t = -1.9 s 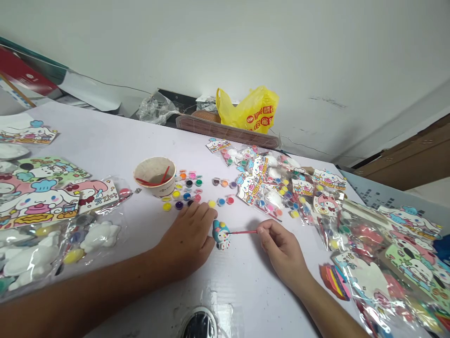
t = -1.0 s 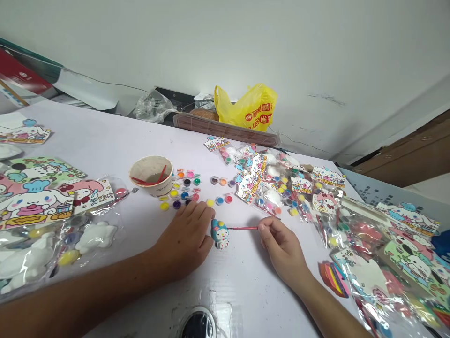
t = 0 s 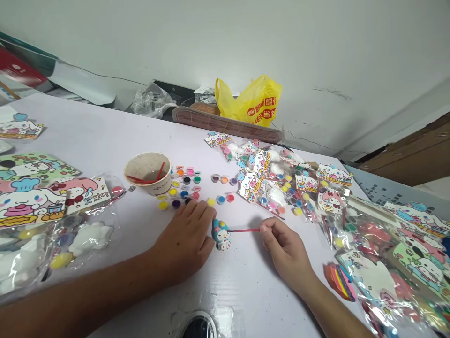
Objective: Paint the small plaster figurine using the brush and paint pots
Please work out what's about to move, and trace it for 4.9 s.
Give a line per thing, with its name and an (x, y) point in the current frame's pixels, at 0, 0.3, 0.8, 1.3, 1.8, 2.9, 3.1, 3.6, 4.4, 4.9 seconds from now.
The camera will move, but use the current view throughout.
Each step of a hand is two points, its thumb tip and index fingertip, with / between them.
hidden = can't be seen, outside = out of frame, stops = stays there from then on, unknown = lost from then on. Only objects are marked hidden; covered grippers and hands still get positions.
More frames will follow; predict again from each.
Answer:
thin red paintbrush: (245, 230) (246, 231) (247, 231) (246, 231) (254, 220) (250, 199) (248, 199) (247, 202) stops
left hand: (203, 234)/(215, 227) (202, 235)/(214, 227) (202, 235)/(214, 227) (201, 235)/(214, 228) (202, 235)/(214, 227) (203, 234)/(215, 228) (203, 234)/(214, 228) (202, 233)/(217, 214) stops
right hand: (261, 225)/(262, 239) (262, 225)/(262, 239) (262, 224)/(263, 238) (263, 225)/(262, 238) (271, 217)/(269, 227) (265, 199)/(266, 210) (261, 200)/(263, 212) (260, 201)/(264, 214) stops

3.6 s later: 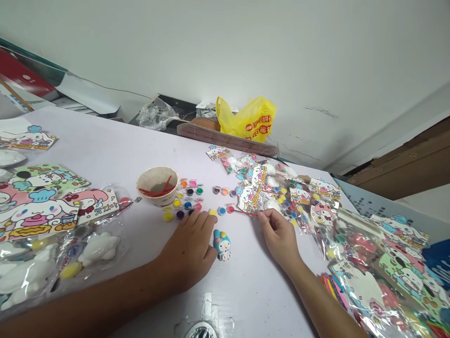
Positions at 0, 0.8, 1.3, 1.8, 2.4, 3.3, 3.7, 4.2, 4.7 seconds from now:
thin red paintbrush: (247, 213) (247, 213) (246, 214) (249, 216) (254, 221) (245, 264) (247, 258) (246, 263) (245, 262)
left hand: (204, 243)/(218, 225) (204, 244)/(218, 227) (203, 243)/(218, 224) (203, 244)/(218, 225) (203, 243)/(218, 229) (203, 245)/(215, 234) stops
right hand: (259, 213)/(262, 225) (260, 214)/(261, 225) (259, 215)/(262, 228) (263, 216)/(266, 228) (271, 217)/(269, 234) (259, 263)/(266, 270) (262, 258)/(268, 268) (259, 259)/(267, 269) (258, 260)/(264, 267)

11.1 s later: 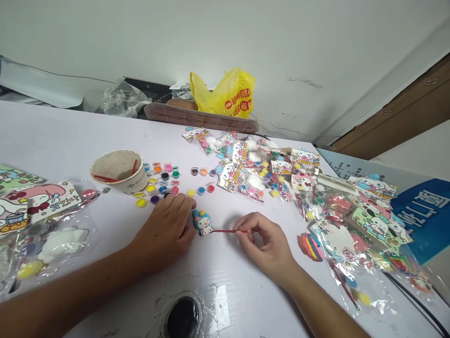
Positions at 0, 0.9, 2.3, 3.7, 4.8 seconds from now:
left hand: (184, 223)/(195, 212) (192, 237)/(202, 210) (199, 232)/(202, 211) (200, 231)/(199, 210) (201, 228)/(200, 213)

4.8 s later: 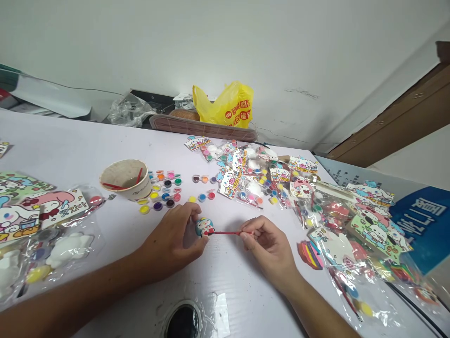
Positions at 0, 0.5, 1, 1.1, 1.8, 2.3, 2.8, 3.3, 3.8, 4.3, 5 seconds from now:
thin red paintbrush: (227, 232) (231, 231) (232, 232) (229, 233) (230, 236) (221, 243) (222, 241) (223, 242) (221, 243) (222, 243) (228, 236)
left hand: (202, 234)/(201, 219) (202, 234)/(200, 220) (202, 234)/(200, 220) (202, 235)/(200, 221) (196, 247)/(205, 222) (187, 235)/(204, 218) stops
right hand: (242, 232)/(244, 236) (245, 231)/(248, 235) (247, 231)/(250, 235) (244, 231)/(249, 236) (242, 231)/(244, 235) (235, 241)/(236, 248) (237, 241)/(237, 248) (238, 243)/(238, 250) (237, 242)/(238, 250) (235, 240)/(235, 245) (243, 230)/(243, 236)

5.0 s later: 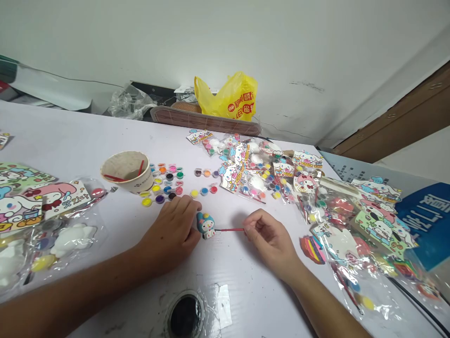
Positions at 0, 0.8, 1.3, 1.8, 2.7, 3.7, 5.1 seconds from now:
right hand: (246, 224)/(245, 230) (243, 229)/(245, 236) (243, 230)/(244, 236) (244, 231)/(246, 237) (245, 232)/(246, 236) (243, 231)/(245, 237) (240, 235)/(240, 241)

